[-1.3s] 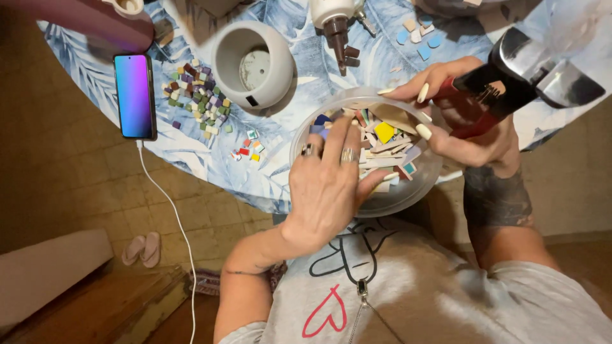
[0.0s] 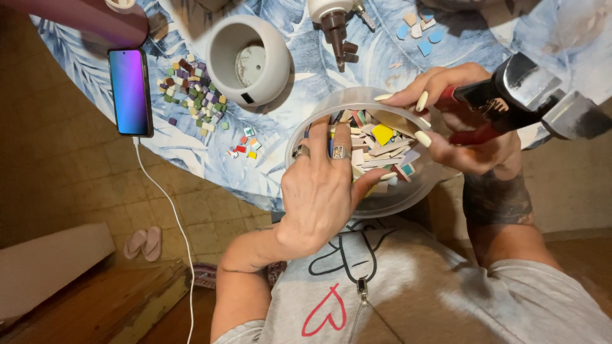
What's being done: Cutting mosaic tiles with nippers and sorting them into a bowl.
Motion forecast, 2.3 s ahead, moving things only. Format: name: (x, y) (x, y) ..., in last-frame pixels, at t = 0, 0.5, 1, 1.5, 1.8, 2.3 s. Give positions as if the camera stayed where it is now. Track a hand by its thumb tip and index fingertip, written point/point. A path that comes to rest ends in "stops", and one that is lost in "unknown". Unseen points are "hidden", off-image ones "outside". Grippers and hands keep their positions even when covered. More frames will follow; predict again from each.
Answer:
tile nippers with red and black handles: (512, 100) (495, 62) (456, 55) (500, 99) (491, 134) (473, 132)
clear plastic bowl of tile pieces: (363, 153) (366, 147) (364, 140) (351, 163) stops
small dark brown tile piece: hidden hidden (369, 125) (369, 125) (385, 141) (388, 146)
left hand: (386, 170)/(343, 117) (391, 177)/(350, 119) (299, 174)/(349, 146) (302, 180)/(350, 157) (310, 185)/(367, 166) (325, 197)/(346, 174)
right hand: (430, 139)/(422, 109) (413, 115)/(429, 76) (416, 94)/(423, 61) (416, 124)/(433, 131) (392, 169)/(418, 150) (386, 165)/(408, 148)

